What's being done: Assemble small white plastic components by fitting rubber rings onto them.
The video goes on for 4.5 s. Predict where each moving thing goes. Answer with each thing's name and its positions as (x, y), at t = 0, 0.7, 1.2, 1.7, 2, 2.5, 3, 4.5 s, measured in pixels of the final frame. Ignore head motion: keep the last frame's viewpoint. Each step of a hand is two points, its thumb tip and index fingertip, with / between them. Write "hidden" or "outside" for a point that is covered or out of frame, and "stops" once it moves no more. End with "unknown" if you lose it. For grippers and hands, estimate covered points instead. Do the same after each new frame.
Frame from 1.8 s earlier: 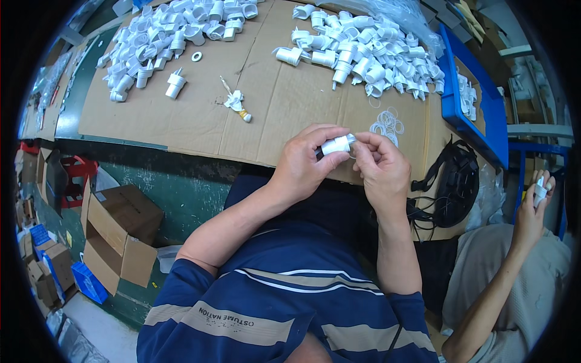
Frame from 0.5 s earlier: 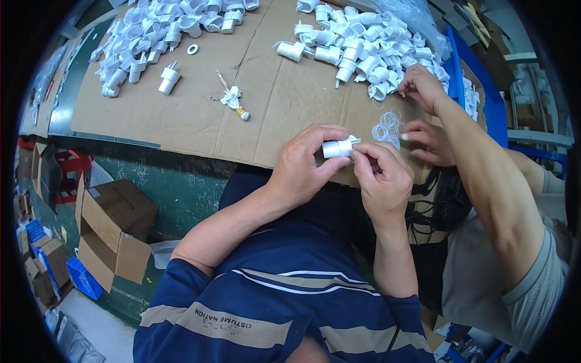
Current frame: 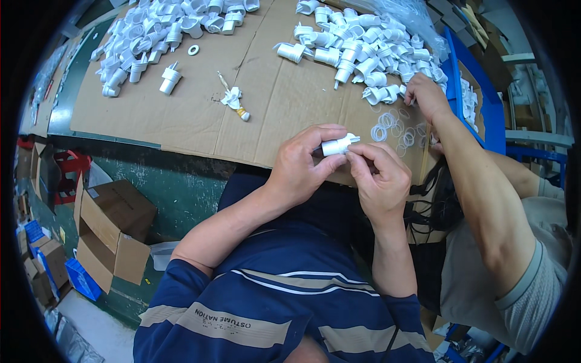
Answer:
white plastic component: (338, 146) (338, 148) (337, 149) (330, 152) (332, 150) (333, 153) (341, 171) (342, 196)
translucent rubber ring: (349, 150) (348, 159) (348, 154) (346, 154) (345, 155) (348, 159) (357, 160) (351, 186)
left hand: (339, 161)/(342, 135) (339, 163)/(340, 141) (340, 163)/(342, 142) (341, 161)/(340, 148) (341, 159)/(339, 147) (333, 162)/(338, 146) (335, 183)/(346, 158) (337, 208)/(351, 172)
right hand: (354, 157)/(353, 150) (352, 160)/(350, 153) (353, 153)/(350, 146) (347, 155)/(343, 148) (350, 157)/(347, 149) (359, 159)/(359, 154) (364, 151)/(360, 151) (366, 178)/(363, 175)

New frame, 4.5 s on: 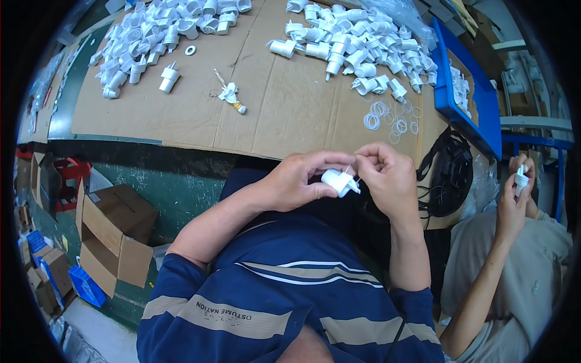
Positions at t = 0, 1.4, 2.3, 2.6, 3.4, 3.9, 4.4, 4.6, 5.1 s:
white plastic component: (340, 182) (334, 163) (332, 157) (330, 154) (317, 139) (321, 142) (323, 145) (321, 141) (320, 148)
translucent rubber ring: (348, 172) (336, 165) (333, 159) (331, 155) hidden hidden hidden hidden hidden
translucent rubber ring: hidden hidden hidden hidden hidden (394, 114) (336, 148) (335, 161) (333, 148)
left hand: (335, 194)/(347, 159) (322, 165)/(337, 152) unknown
right hand: (361, 165)/(359, 162) (347, 156)/(343, 153) (337, 166)/(339, 150) (335, 166)/(339, 150) (381, 127)/(379, 122) (398, 116)/(394, 113) (339, 145)/(335, 144) (337, 155)/(332, 154) (338, 147)/(335, 143)

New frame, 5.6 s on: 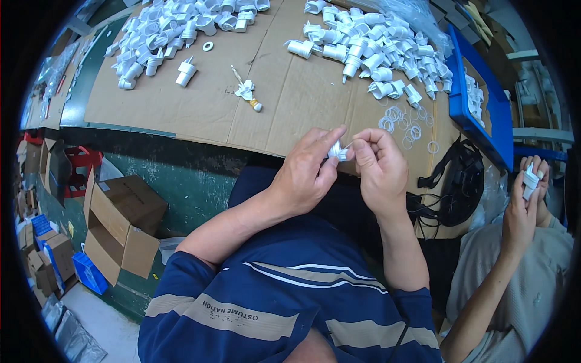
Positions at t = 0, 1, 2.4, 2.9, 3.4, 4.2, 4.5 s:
white plastic component: (337, 152) (337, 181) (336, 162) (335, 162) (338, 168) (346, 161) (344, 155)
translucent rubber ring: (347, 148) (353, 184) (339, 166) hidden hidden hidden hidden
left hand: (333, 163)/(345, 133) (322, 186)/(346, 172) (330, 156)/(349, 150) (333, 169)/(344, 149) (339, 177)/(345, 152) (341, 169)/(344, 149) (338, 162)/(344, 144)
right hand: (355, 146)/(353, 144) (361, 187)/(354, 170) (353, 159)/(351, 148) (356, 164)/(355, 150) (350, 180)/(351, 156) (354, 173)/(355, 154) (351, 172)/(358, 152)

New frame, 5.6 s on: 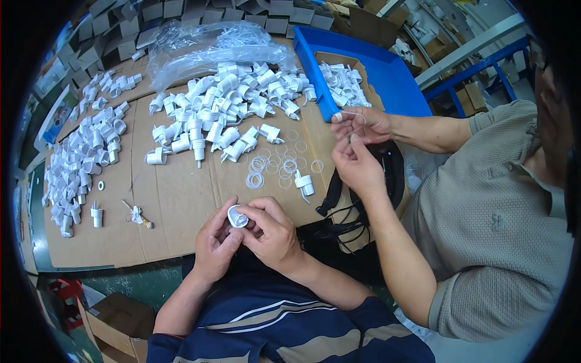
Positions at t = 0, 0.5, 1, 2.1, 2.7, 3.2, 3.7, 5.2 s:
white plastic component: (238, 217) (221, 223) (223, 241) (287, 126) hidden hidden hidden hidden
white plastic component: (249, 139) (249, 139) (249, 139) (249, 139) (249, 139) (245, 151) (245, 169) (201, 201)
left hand: (239, 231)/(236, 202) (218, 227)/(227, 206) (204, 238)/(228, 219) (219, 192)/(223, 181) (210, 194)/(213, 186) (198, 200)/(200, 191) (203, 201)/(203, 191) (205, 199)/(206, 180)
right hand: (241, 227)/(239, 208) (235, 238)/(229, 227) (237, 255)/(234, 238) (289, 138)/(295, 118) (326, 110)/(328, 105) (264, 151)/(255, 133) (257, 167)/(246, 155) (249, 161)/(249, 157)

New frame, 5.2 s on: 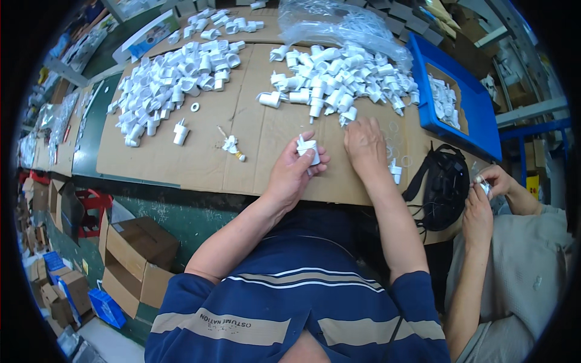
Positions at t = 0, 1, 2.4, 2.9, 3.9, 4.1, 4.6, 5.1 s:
white plastic component: (308, 152) (310, 165) (299, 168) (308, 186) (297, 188) (302, 184) (298, 184) (306, 202)
translucent rubber ring: hidden (321, 170) (316, 170) (324, 181) (322, 193) (312, 196) (310, 188) (318, 203)
left hand: (308, 152)/(310, 136) (311, 176)/(315, 144) (302, 176)/(305, 144) (309, 191)/(320, 155) (300, 193)/(312, 178) (298, 186)/(311, 172) (294, 180)/(308, 171) (306, 202)/(313, 194)
right hand: (349, 134)/(350, 131) (325, 166)/(324, 165) (326, 170)/(324, 162) (325, 163)/(321, 162) (329, 200)/(320, 179) (318, 199)/(317, 177) (318, 183)/(317, 176) (325, 192)/(324, 189)

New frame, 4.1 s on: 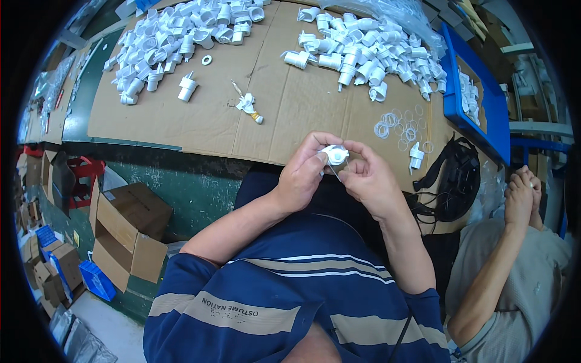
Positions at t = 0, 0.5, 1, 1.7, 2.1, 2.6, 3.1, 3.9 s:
white plastic component: (334, 156) (328, 155) (340, 180) (339, 179) (331, 142) (326, 149) (326, 147) (322, 134)
translucent rubber ring: (334, 170) (332, 161) (347, 180) (342, 179) (331, 148) (326, 149) (326, 147) hidden
left hand: (323, 157)/(339, 143) (320, 150)/(337, 142) (335, 177)/(344, 169) (331, 174)/(337, 171) (330, 146)/(343, 134) (328, 154)/(339, 139) (328, 155)/(336, 136) (317, 134)/(327, 123)
right hand: (341, 174)/(341, 150) (343, 157)/(341, 149) (355, 168)/(353, 164) (349, 170)/(345, 166) (344, 156)/(346, 143) (337, 157)/(343, 145) (339, 157)/(344, 151) (381, 145)/(385, 138)

